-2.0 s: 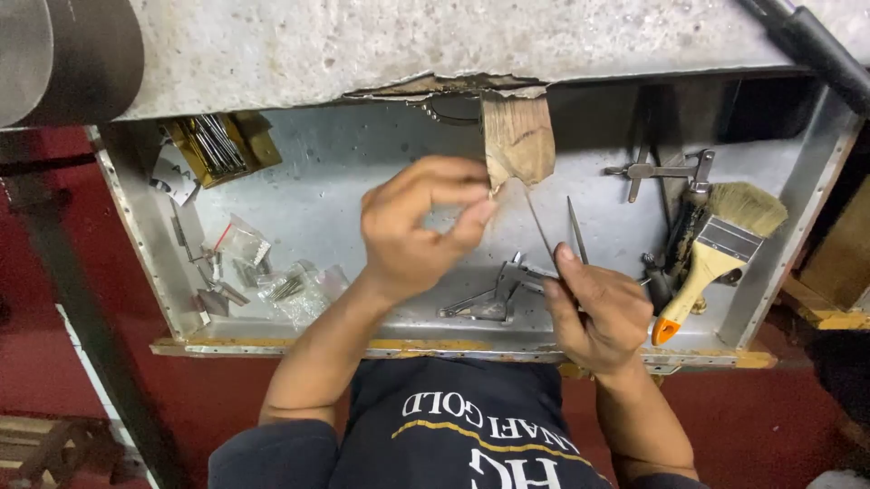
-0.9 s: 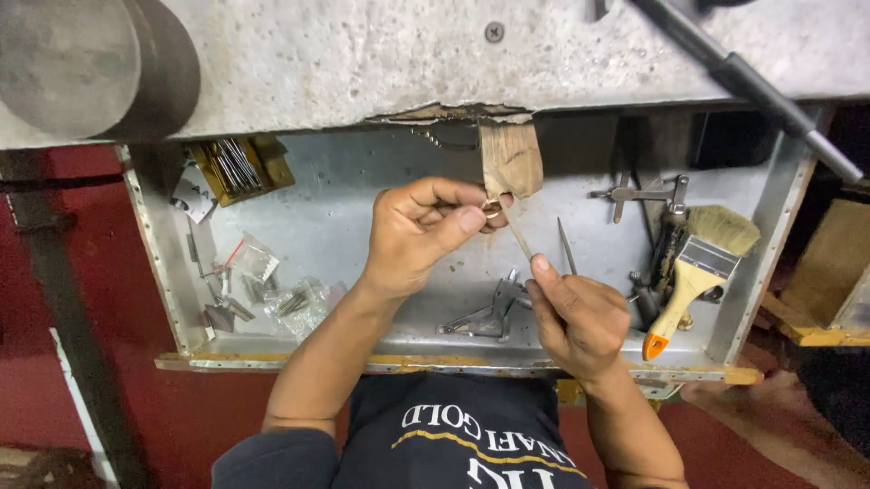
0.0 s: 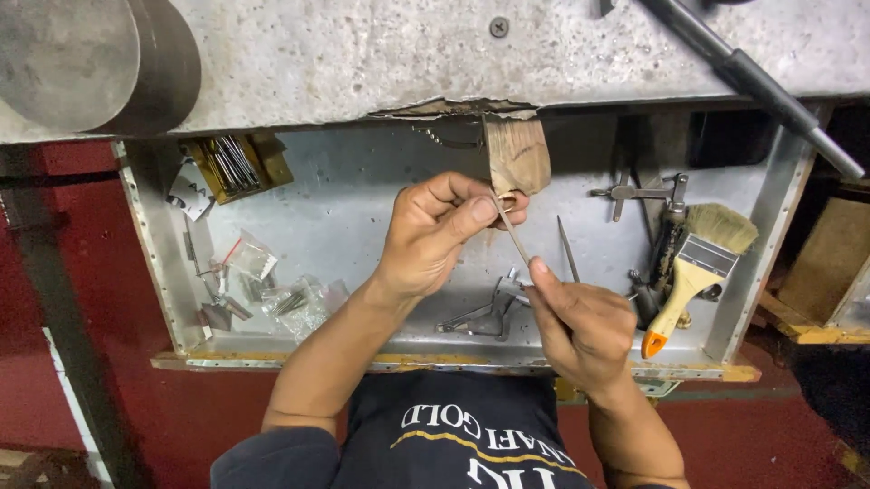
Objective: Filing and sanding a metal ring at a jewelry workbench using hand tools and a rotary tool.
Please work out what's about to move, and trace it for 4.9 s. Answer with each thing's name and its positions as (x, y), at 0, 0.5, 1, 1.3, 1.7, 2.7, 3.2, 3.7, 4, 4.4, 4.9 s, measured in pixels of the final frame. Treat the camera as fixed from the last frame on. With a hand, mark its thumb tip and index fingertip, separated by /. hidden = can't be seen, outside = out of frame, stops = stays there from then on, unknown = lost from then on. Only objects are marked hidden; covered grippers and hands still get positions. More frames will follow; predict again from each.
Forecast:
half-round metal hand file: (514, 236) (513, 232) (513, 234) (516, 240) (513, 234) (512, 233) (510, 232) (523, 242) (530, 212) (540, 224) (525, 239)
right hand: (537, 285)/(534, 264) (540, 286)/(536, 264) (540, 290)/(535, 267) (538, 292)/(533, 269) (539, 291)/(534, 267) (543, 289)/(535, 268) (544, 287)/(532, 266) (554, 290)/(544, 269) (561, 273)/(557, 249) (563, 274)/(561, 250) (549, 279)/(542, 264)

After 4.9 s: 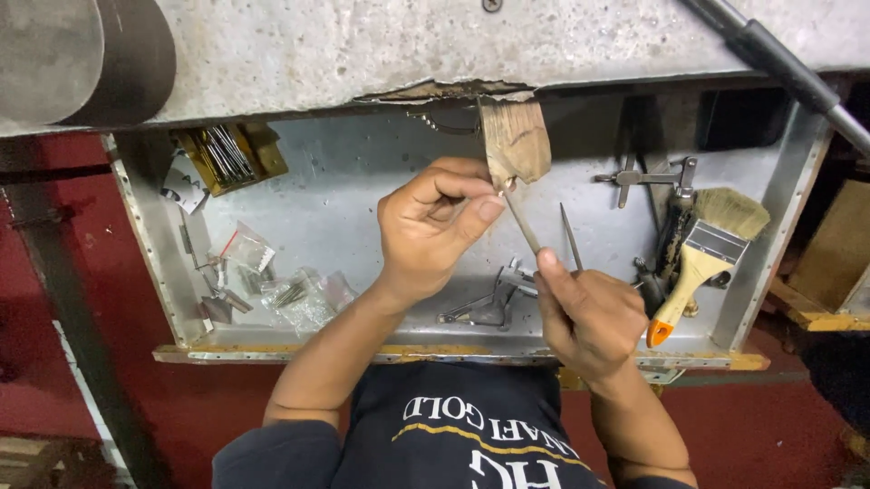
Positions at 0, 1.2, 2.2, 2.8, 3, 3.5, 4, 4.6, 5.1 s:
small gold ring: (507, 187) (505, 189) (501, 202) (481, 197) (491, 195) (490, 195) (490, 194) (488, 192) (515, 271)
half-round metal hand file: (523, 227) (526, 237) (543, 210) (531, 230) (528, 233) (519, 237) (517, 234) (512, 221) (566, 257)
left hand: (499, 203)/(489, 190) (506, 212)/(501, 198) (495, 208)/(498, 196) (478, 191)/(482, 179) (486, 189)/(488, 177) (486, 188)/(489, 179) (483, 184)/(487, 178) (480, 184)/(488, 177) (510, 263)/(518, 252)
right hand: (549, 268)/(541, 253) (560, 281)/(547, 267) (564, 259)/(563, 238) (536, 272)/(533, 245) (535, 275)/(537, 249) (531, 274)/(529, 249) (527, 270)/(527, 249) (527, 258)/(525, 239) (521, 276)/(525, 262)

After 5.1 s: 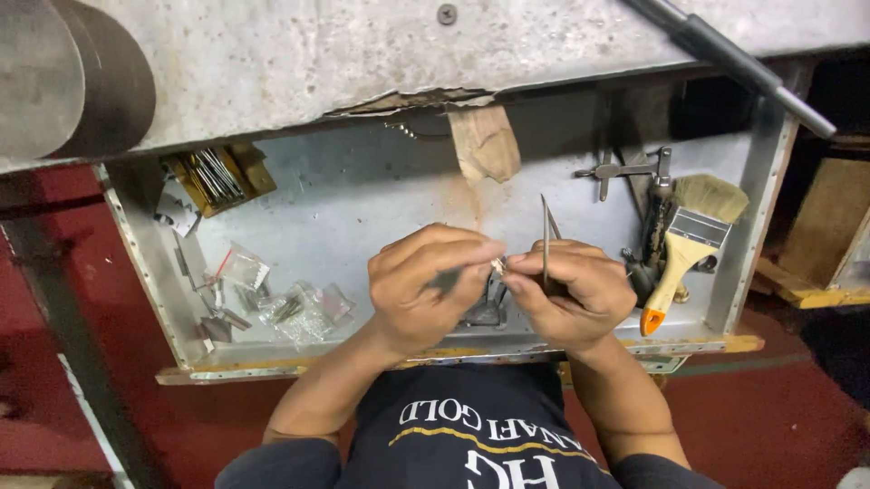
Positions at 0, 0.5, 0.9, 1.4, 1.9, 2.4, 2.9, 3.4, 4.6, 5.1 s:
small gold ring: (498, 266) (508, 278) (513, 282) (465, 173) (480, 190) (476, 222) (489, 192) stops
half-round metal hand file: (546, 250) (559, 239) (558, 234) (525, 223) (527, 198) (528, 211) (513, 235) (503, 220) (497, 210) (509, 215)
left hand: (492, 259)/(498, 247) (502, 279)/(502, 271) (512, 294)/(512, 280) (467, 191)/(472, 185) (475, 203)/(478, 199) (476, 236)/(478, 199) (476, 198)/(490, 190) stops
right hand: (505, 271)/(508, 257) (525, 275)/(520, 268) (525, 270)/(520, 261) (557, 268)/(557, 238) (549, 256)/(558, 230) (549, 254)/(541, 228) (552, 283)/(538, 270) (546, 272)/(526, 256) (549, 266)/(530, 250) (562, 267)/(539, 250)

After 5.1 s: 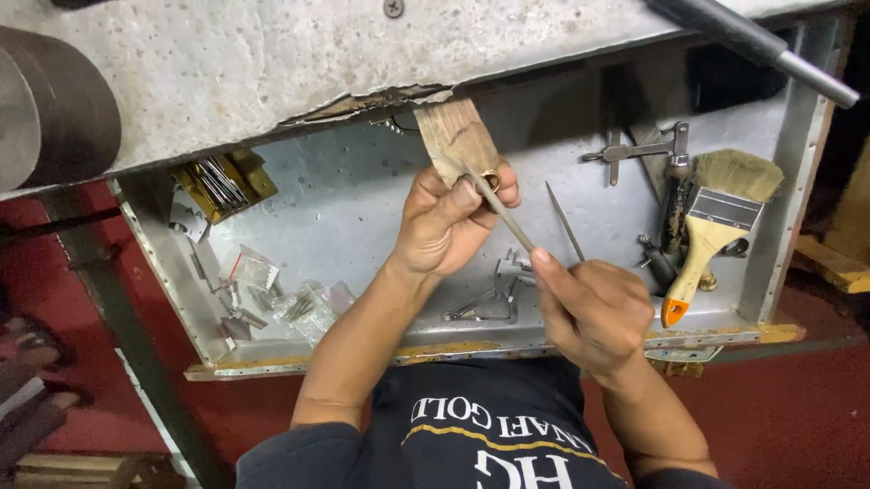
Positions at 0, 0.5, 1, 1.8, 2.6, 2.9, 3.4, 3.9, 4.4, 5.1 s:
half-round metal hand file: (500, 211) (480, 198) (500, 207) (520, 190) (514, 213) (513, 213) (530, 195) (510, 202) (507, 199) (496, 211)
left hand: (473, 194)/(487, 179) (475, 191)/(489, 178) (477, 190)/(492, 177) (476, 191)/(486, 185) (479, 193)/(492, 185) (480, 196)/(492, 185) (502, 201)/(494, 186) (502, 212)/(499, 191) (486, 197)/(488, 188) (476, 198)/(488, 190)
right hand: (560, 262)/(532, 247) (535, 253)/(510, 236) (550, 261)/(529, 247) (580, 250)/(541, 236) (567, 267)/(536, 257) (571, 271)/(534, 258) (569, 256)/(550, 246) (552, 257)/(532, 248) (570, 257)/(534, 245) (556, 267)/(533, 248)

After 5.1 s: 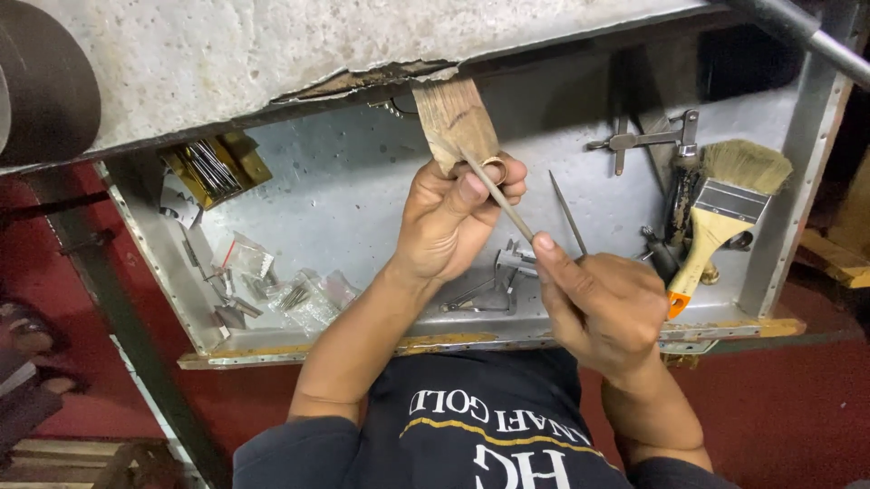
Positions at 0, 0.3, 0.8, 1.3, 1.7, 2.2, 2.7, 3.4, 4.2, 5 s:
small gold ring: (492, 171) (450, 187) (461, 177) (460, 175) (463, 175) (459, 173) (465, 171) stops
half-round metal hand file: (500, 198) (505, 212) (485, 202) (493, 204) (500, 204) (455, 171) (501, 203) (481, 191) (455, 174) (506, 199)
left hand: (479, 184)/(492, 176) (443, 198)/(451, 189) (455, 188)/(460, 187) (452, 185)/(455, 184) (456, 184)/(456, 184) (450, 184)/(455, 179) stops
right hand: (560, 257)/(538, 237) (550, 271)/(537, 248) (531, 255)/(507, 229) (555, 253)/(517, 232) (566, 259)/(527, 234) (517, 240)/(496, 214) (543, 255)/(523, 231) (524, 251)/(508, 224) (518, 239)/(496, 219) (552, 256)/(537, 234)

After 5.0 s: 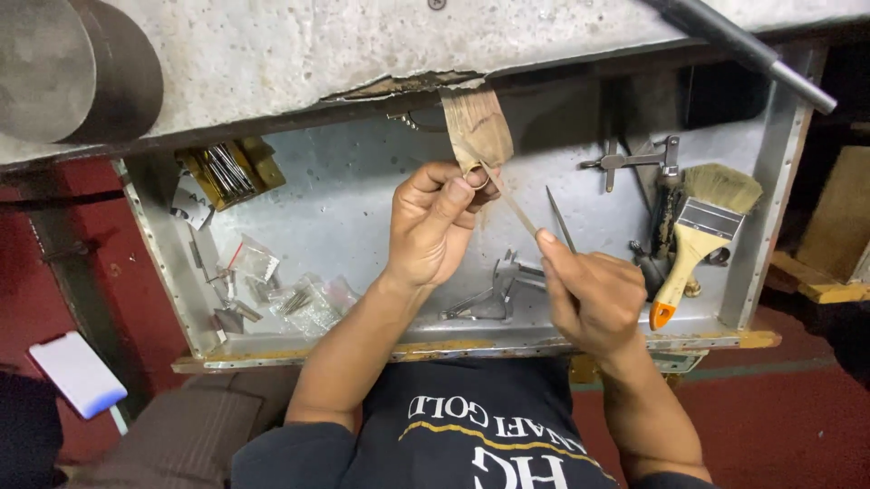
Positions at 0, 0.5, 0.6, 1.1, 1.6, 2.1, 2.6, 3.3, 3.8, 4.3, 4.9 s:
half-round metal hand file: (511, 202) (467, 174) (497, 195) (470, 176) (499, 193) (479, 176) (509, 194) (506, 196) (463, 167) (493, 191) (491, 180)
right hand: (553, 256)/(540, 235) (517, 244)/(501, 222) (536, 253)/(524, 234) (520, 244)/(506, 221) (545, 251)/(531, 231) (541, 231)/(516, 217) (566, 245)/(544, 228) (555, 249)/(535, 235) (514, 236)/(497, 216) (537, 242)/(526, 228) (535, 228)/(526, 213)

